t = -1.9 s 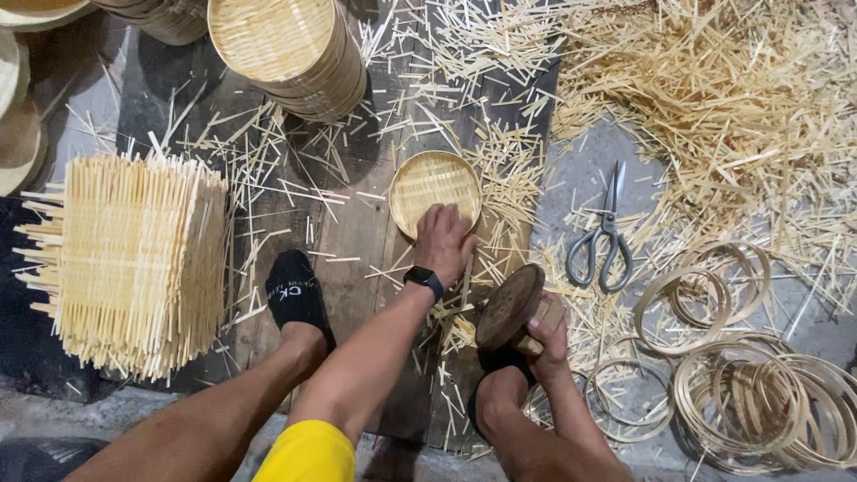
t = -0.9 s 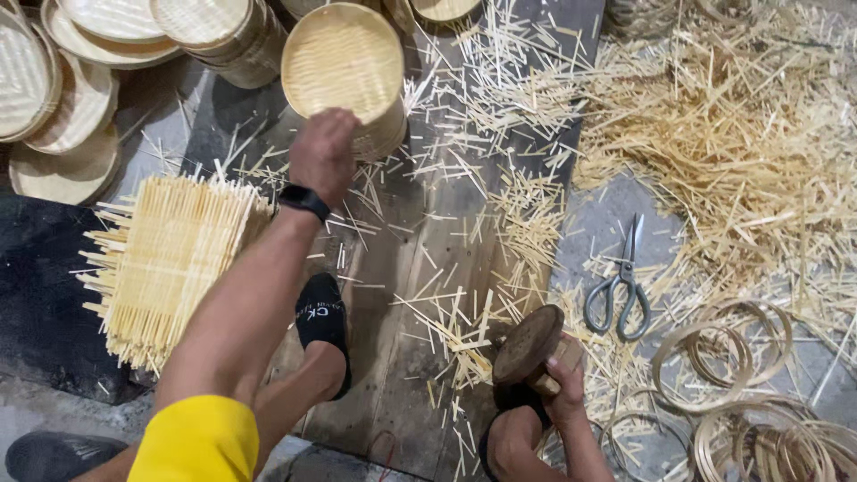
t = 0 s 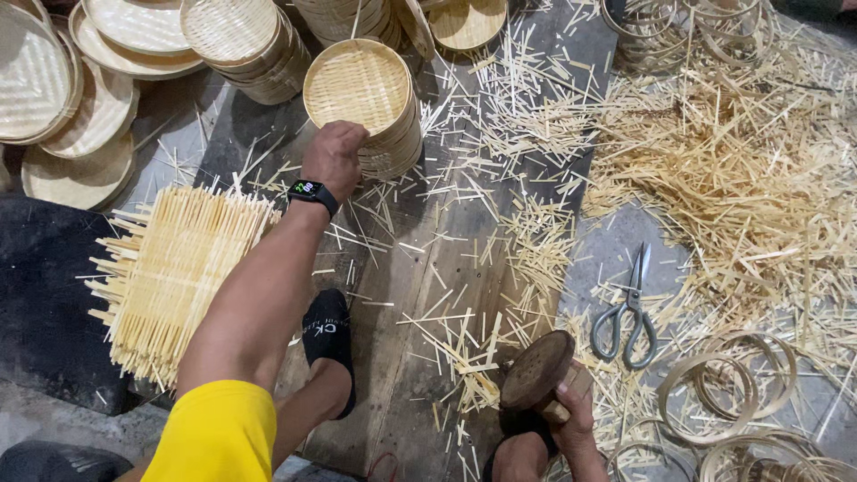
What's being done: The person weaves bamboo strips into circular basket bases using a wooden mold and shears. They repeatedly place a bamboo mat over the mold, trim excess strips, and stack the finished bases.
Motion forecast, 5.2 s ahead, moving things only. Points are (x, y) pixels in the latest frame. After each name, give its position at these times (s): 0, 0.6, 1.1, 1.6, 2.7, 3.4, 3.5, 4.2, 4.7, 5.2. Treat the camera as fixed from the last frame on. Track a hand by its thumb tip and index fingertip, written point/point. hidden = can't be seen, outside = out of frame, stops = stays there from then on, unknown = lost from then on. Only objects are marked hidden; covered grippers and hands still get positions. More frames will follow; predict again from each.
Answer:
round dark wooden mold: (538, 372) (536, 371) (503, 327) (491, 312) stops
woven bamboo mat (tray base): (181, 274) (181, 274) (181, 274) (181, 274) (209, 282) (233, 252) (236, 247) (231, 218) (216, 208) (455, 261)
woven bamboo mat: hidden hidden hidden hidden hidden hidden hidden hidden (251, 244) (252, 277)
stack of woven bamboo mats: (185, 284) (185, 284) (185, 284) (185, 284) (222, 286) (251, 255) (255, 250) (259, 229) (262, 194) (262, 194)
left hand: (350, 141)/(364, 135) (350, 150)/(363, 141) (474, 301)/(482, 303) (281, 246)/(217, 220) (253, 340)/(223, 281) (189, 296)/(195, 293) (193, 288)/(194, 287) (268, 268)/(238, 232) (161, 213)/(164, 223) (419, 327)/(420, 327)
right hand: (564, 387)/(564, 359) (561, 387)/(561, 360) (555, 330)/(529, 320) (534, 354)/(526, 356) (518, 359)/(521, 362) (517, 357)/(522, 355) (516, 357)/(521, 357) (511, 362)/(519, 362) (512, 367)/(514, 363) (572, 341)/(537, 338)

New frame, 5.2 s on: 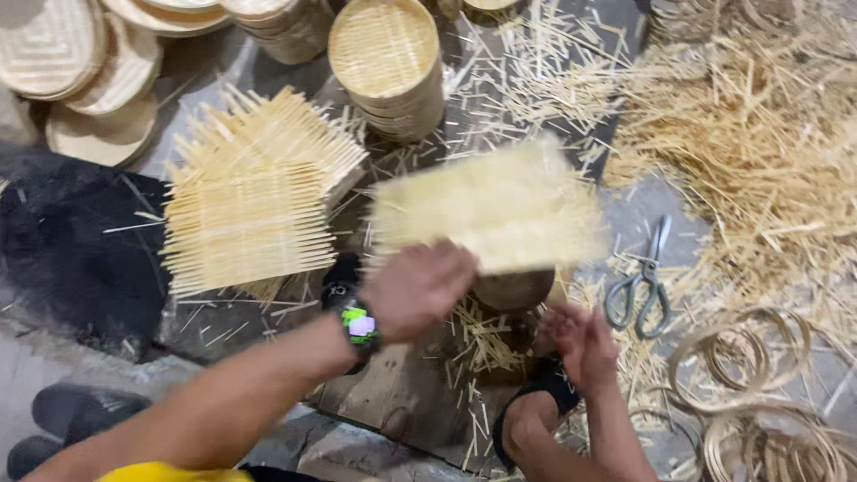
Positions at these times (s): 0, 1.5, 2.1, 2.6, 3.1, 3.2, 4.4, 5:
woven bamboo mat (tray base): (485, 214) (520, 271) (525, 273) (532, 279) stops
thin bamboo ring: hidden (734, 369) (734, 369) (740, 390) (801, 412) (751, 460) (567, 452) (580, 295)
left hand: (445, 279)/(446, 281) (493, 315)/(522, 279) (496, 318)/(531, 283) (519, 319)/(538, 272) (599, 328)/(596, 270) (656, 316)/(656, 289) (583, 272)/(565, 351) (534, 204)/(543, 230)
right hand: (594, 308)/(558, 306) (558, 299)/(561, 290) (677, 336)/(680, 340) (703, 402)/(712, 405) (782, 447)/(788, 448) outside (574, 372)/(589, 368) (765, 301)/(694, 294)

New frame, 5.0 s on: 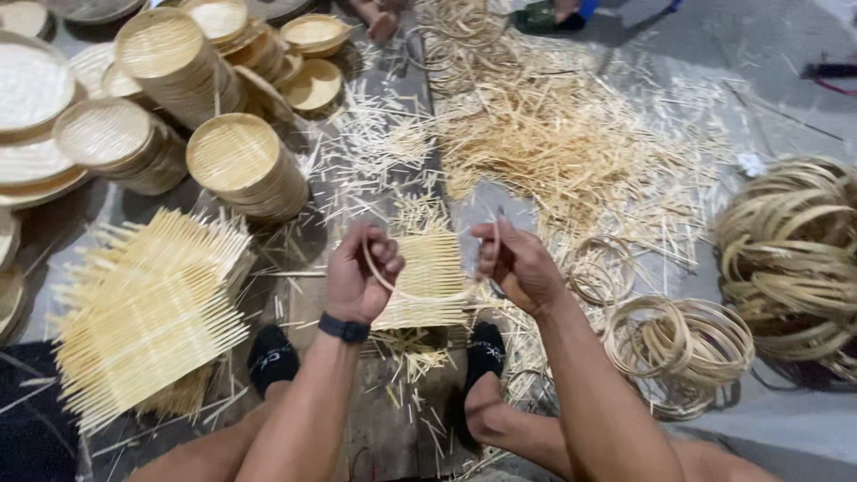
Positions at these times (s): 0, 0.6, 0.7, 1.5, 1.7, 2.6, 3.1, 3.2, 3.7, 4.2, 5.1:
woven bamboo mat (tray base): (422, 281) (422, 281) (422, 281) (422, 281) (422, 281) (422, 281) (422, 281) (422, 281) (422, 281) (390, 273) (390, 265)
thin bamboo ring: (426, 274) (424, 298) (419, 289) (412, 294) (415, 304) (393, 290) stops
left hand: (359, 219)/(372, 233) (367, 217)/(359, 240) (358, 215)/(357, 235) (358, 224)/(350, 247) (364, 230)/(355, 254) (356, 287)/(351, 285) (356, 286)/(349, 286) (357, 286)/(350, 286) (359, 288)/(350, 287) (368, 268)/(365, 264) (392, 252)/(394, 254)
right hand: (505, 220)/(478, 236) (472, 224)/(471, 265) (481, 224)/(471, 260) (474, 235)/(458, 263) (458, 237)/(474, 276) (431, 277)/(435, 271) (430, 276)/(434, 271) (430, 277)/(434, 271) (433, 280)/(438, 275) (412, 299)/(423, 276) (403, 250)/(400, 248)

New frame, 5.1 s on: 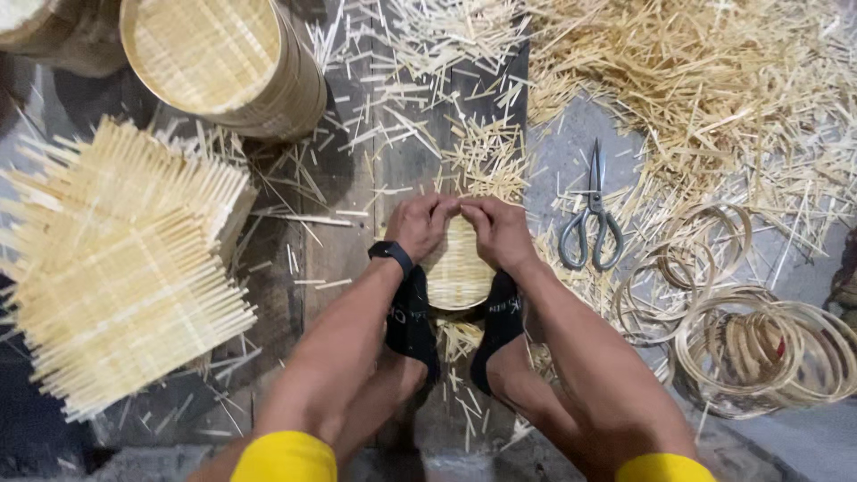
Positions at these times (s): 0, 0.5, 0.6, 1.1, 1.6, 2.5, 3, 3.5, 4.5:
round dark wooden mold: hidden hidden hidden hidden hidden (500, 232) (454, 265) (466, 247) (474, 255)
woven bamboo mat (tray base): (455, 261) (455, 257) (455, 259) (460, 267) (452, 260) (554, 254) (477, 262) (480, 248) (485, 250)
metal shears: (593, 214) (593, 214) (593, 214) (593, 214) (593, 214) (592, 217) (576, 224) (570, 251) (530, 261)
left hand: (452, 203)/(453, 203) (451, 202)/(438, 216) (452, 201)/(434, 220) (431, 202)/(408, 186) (410, 220)/(408, 231) (472, 287)/(490, 280) (450, 290)/(429, 260) (478, 283)/(464, 220) (506, 274)/(475, 227)
right hand: (468, 206)/(463, 199) (468, 198)/(469, 214) (472, 195)/(473, 223) (439, 197)/(441, 202) (424, 207)/(446, 207) (593, 261)/(600, 255) (574, 258)/(588, 247) (557, 271)/(565, 279) (538, 283)/(565, 267)

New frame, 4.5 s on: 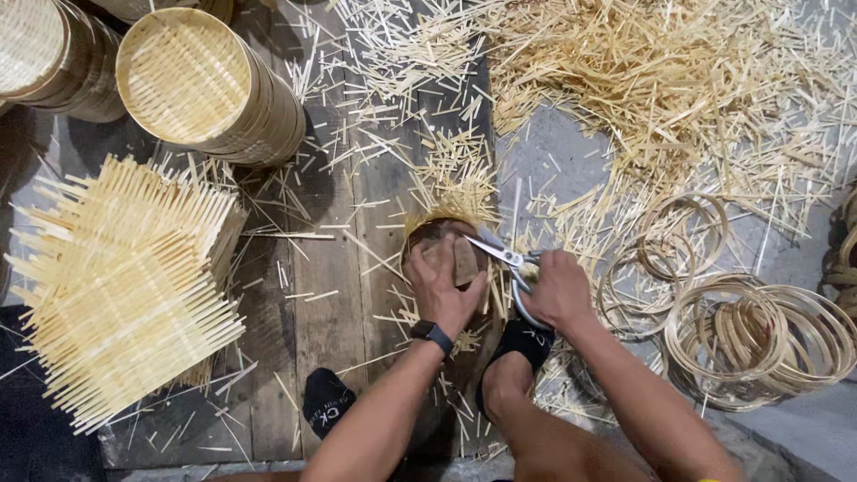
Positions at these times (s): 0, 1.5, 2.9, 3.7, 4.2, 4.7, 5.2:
round dark wooden mold: (449, 258) (453, 263) (452, 270) stops
woven bamboo mat (tray base): (449, 250) (453, 258) (449, 265) (445, 271) stops
metal shears: (516, 264) (535, 253) (532, 252) (514, 255) (515, 257) stops
left hand: (482, 276)/(447, 231) (474, 300)/(460, 229) (465, 292)/(447, 235) (471, 305)/(472, 261) (465, 314)/(477, 272) (465, 303)/(457, 242) (453, 318)/(472, 260)
right hand: (522, 284)/(548, 266) (545, 266)/(562, 253) (533, 271)/(561, 246) (529, 265)/(545, 260) (526, 268)/(541, 254) (525, 267)/(546, 260) (524, 267)/(540, 256)

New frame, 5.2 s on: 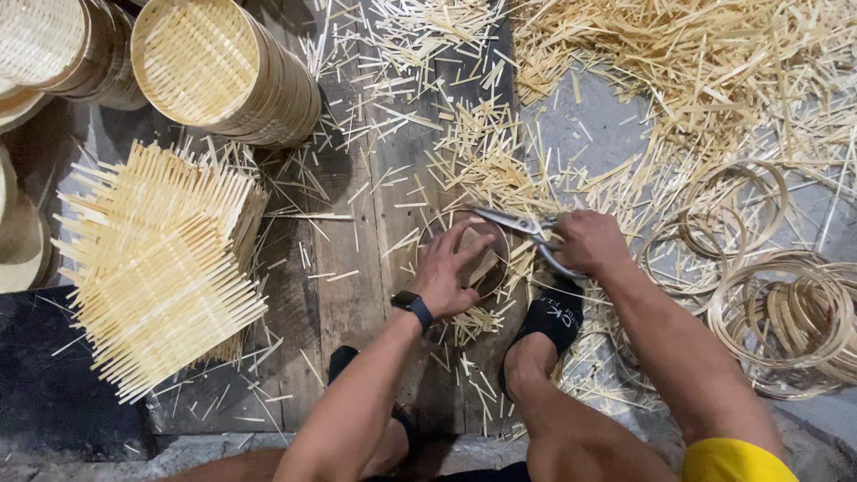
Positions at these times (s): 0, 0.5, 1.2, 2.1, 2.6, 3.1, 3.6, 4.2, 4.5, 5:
round dark wooden mold: (467, 252) (475, 264) (475, 264) (473, 251) (464, 240) (487, 241) (534, 256) (522, 273) stops
woven bamboo mat (tray base): (465, 252) (474, 262) (474, 262) (472, 252) (453, 234) (475, 233) (422, 234) (423, 195) (177, 40) (174, 45)
metal shears: (538, 230) (606, 190) (599, 190) stops
left hand: (471, 297)/(490, 238) (458, 229)/(447, 224) (432, 227)/(426, 227) (457, 276)/(459, 274) (437, 252)/(432, 233) (460, 228)/(457, 214) (376, 196)/(381, 216) (405, 245)/(420, 226) (233, 126)/(240, 104) (219, 123)/(223, 95)
right hand: (548, 245)/(565, 232) (561, 233)/(585, 212) (517, 247)/(528, 249) (514, 261)/(515, 268) (638, 192)/(606, 182) (474, 261)/(508, 236) (564, 275)/(538, 263) (553, 287)/(535, 278) stops

